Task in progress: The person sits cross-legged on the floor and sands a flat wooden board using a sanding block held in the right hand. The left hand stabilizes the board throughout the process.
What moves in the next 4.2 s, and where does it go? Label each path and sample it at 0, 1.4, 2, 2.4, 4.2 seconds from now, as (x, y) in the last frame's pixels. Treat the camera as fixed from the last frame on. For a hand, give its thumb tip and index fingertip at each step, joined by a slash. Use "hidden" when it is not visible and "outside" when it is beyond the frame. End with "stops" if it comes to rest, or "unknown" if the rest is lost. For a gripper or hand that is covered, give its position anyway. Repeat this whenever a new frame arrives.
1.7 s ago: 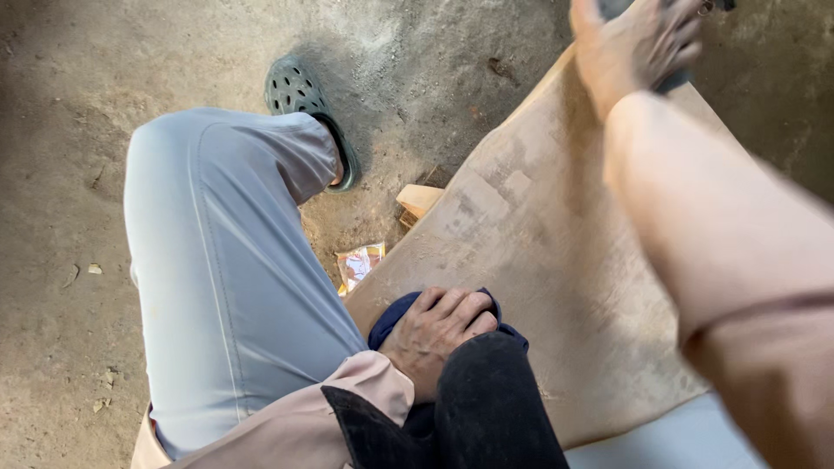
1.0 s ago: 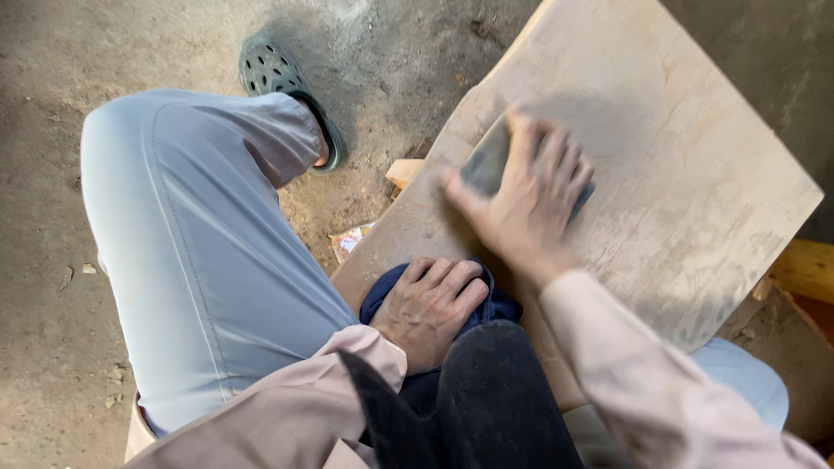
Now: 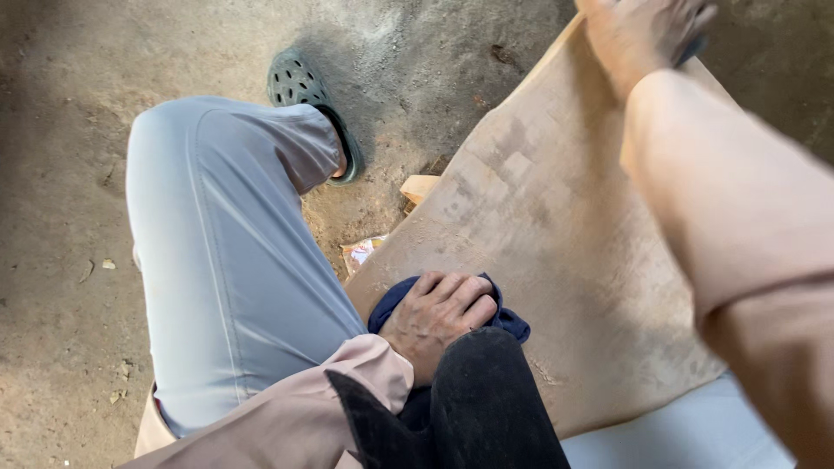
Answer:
dark gray sanding block: hidden (608, 182) (660, 149) (730, 51) hidden
left hand: (494, 339)/(490, 307) (488, 347)/(482, 302) (486, 353)/(486, 311) (485, 341)/(484, 303) (490, 358)/(486, 312)

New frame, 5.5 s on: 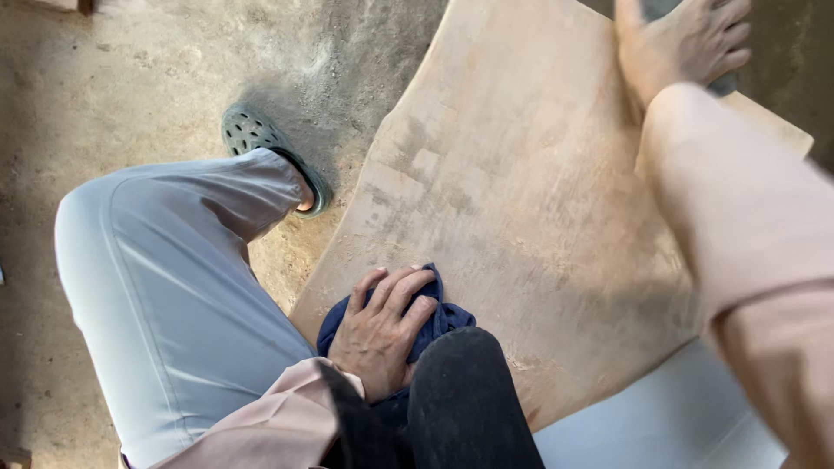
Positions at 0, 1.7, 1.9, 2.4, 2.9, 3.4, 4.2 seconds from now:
dark gray sanding block: (691, 39) (546, 49) (567, 23) outside outside (492, 88) outside
dark blue cloth: (396, 318) (400, 308) (399, 311) (401, 309) (390, 299) (403, 302) (392, 298)
left hand: (440, 347)/(432, 301) (451, 335)/(437, 296) (449, 333)/(436, 295) (445, 329)/(444, 296) (443, 322)/(434, 290) (446, 327)/(441, 291) (438, 320)/(440, 285)
right hand: (619, 8)/outside (471, 51)/outside unknown

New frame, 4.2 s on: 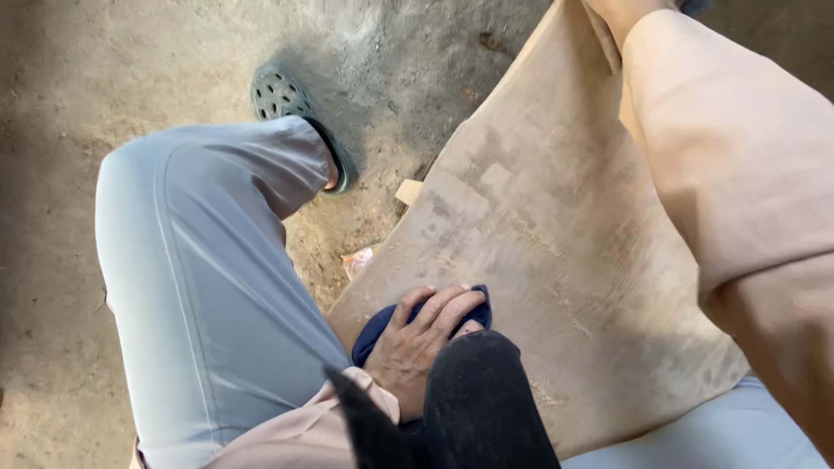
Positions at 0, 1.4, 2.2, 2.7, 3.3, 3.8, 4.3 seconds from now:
dark gray sanding block: (684, 5) (583, 57) (552, 155) (575, 107) (542, 144) (581, 86) (694, 9)
right hand: (507, 46)/outside (482, 52)/outside (462, 124)/(555, 38) (488, 68)/outside (451, 132)/(546, 38) (498, 66)/(590, 3) outside

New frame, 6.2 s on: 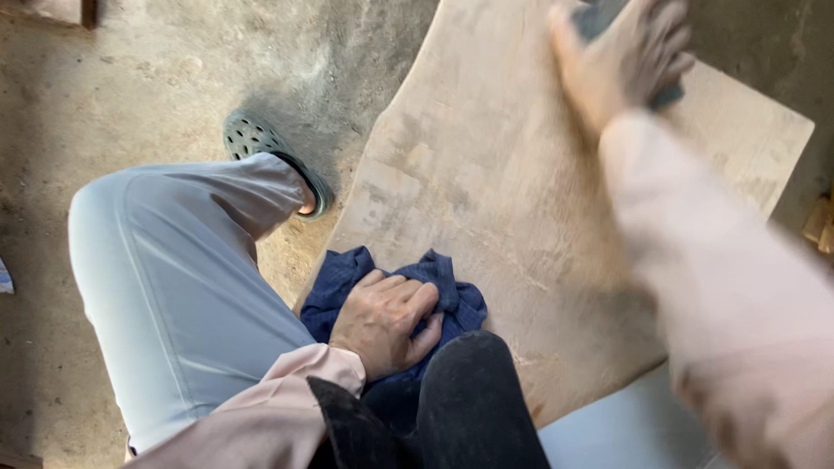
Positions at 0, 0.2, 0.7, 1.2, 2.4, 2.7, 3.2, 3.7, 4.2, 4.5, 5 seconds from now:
dark gray sanding block: (628, 47) (571, 181) (583, 114) (619, 45) outside (507, 95) (489, 123) (531, 60) (664, 14) (582, 230) (671, 109)
dark blue cloth: (394, 306) (397, 293) (392, 293) (393, 300) (399, 295) (398, 287) (399, 291) (394, 292) (390, 294) (398, 290) (390, 293)
left hand: (441, 317)/(427, 307) (439, 304)/(426, 295) (436, 300)/(422, 293) (441, 307)/(428, 299) (448, 309)/(435, 299) (443, 298)/(432, 291) (443, 298)/(431, 290) (442, 302)/(430, 292) (437, 303)/(424, 296) (443, 299)/(430, 292) (436, 295)/(422, 289)
right hand: (547, 33)/outside (498, 163)/(569, 111) (502, 99)/(588, 41) (522, 52)/outside outside (430, 105)/(513, 11) (414, 130)/(468, 53) (448, 68)/outside outside (514, 214)/(589, 156) (616, 92)/(713, 65)

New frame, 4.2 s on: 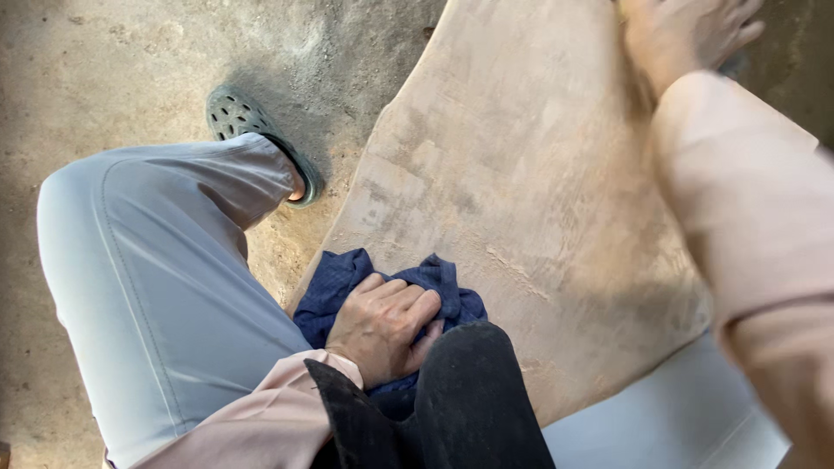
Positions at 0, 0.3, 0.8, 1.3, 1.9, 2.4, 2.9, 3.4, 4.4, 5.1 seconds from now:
dark gray sanding block: (701, 36) (594, 256) (695, 137) (754, 93) (805, 87) outside (706, 300) (690, 322) (787, 183) (792, 226)
dark blue cloth: (391, 310) (399, 307) (391, 310) (388, 322) (393, 312) (397, 321) (394, 306) (383, 311) (383, 317) (367, 308)
left hand: (439, 324)/(426, 315) (446, 319)/(433, 311) (439, 314)/(425, 308) (437, 325)/(424, 317) (437, 316)/(425, 308) (444, 318)/(429, 319) (438, 294)/(422, 299) (428, 295)/(412, 300) (432, 300)/(417, 298) (418, 294)/(401, 295)
right hand: (608, 8)/outside (525, 233)/(608, 180) (641, 113)/(745, 95) (698, 53)/(806, 46) (757, 62)/outside (781, 116)/outside (676, 241)/(767, 257) (644, 270)/(732, 265) (716, 154)/(830, 129) (741, 191)/outside

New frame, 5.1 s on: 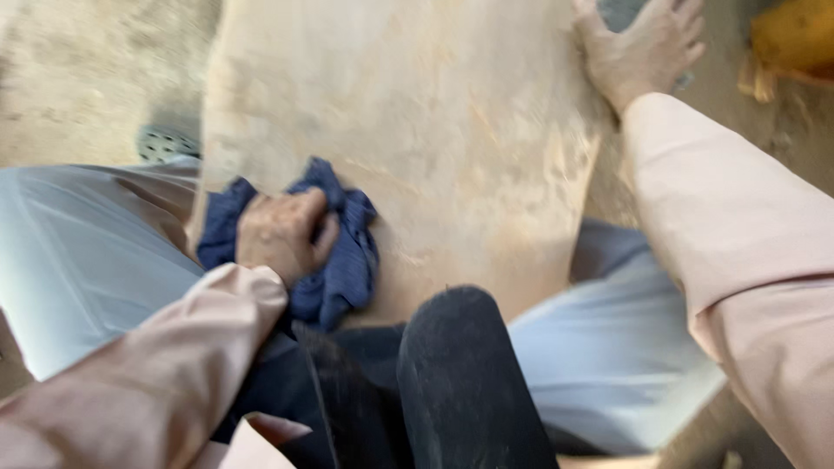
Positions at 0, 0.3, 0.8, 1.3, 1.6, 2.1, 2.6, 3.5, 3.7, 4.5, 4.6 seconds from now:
dark gray sanding block: (636, 29) (554, 146) (563, 62) (588, 86) (599, 96) (592, 89) outside outside outside (516, 67) (517, 76)
dark blue cloth: (289, 240) (280, 240) (297, 239) (302, 242) (309, 236) (304, 229) (309, 233) (315, 229) stops
left hand: (333, 216)/(315, 220) (322, 215)/(304, 223) (336, 216)/(320, 223) (345, 221)/(329, 225) (352, 217)/(334, 224) (349, 210)/(331, 218) (350, 216)/(334, 220) (359, 211)/(342, 214) stops
right hand: (577, 20)/outside (487, 145)/(544, 86) (500, 61)/outside unknown

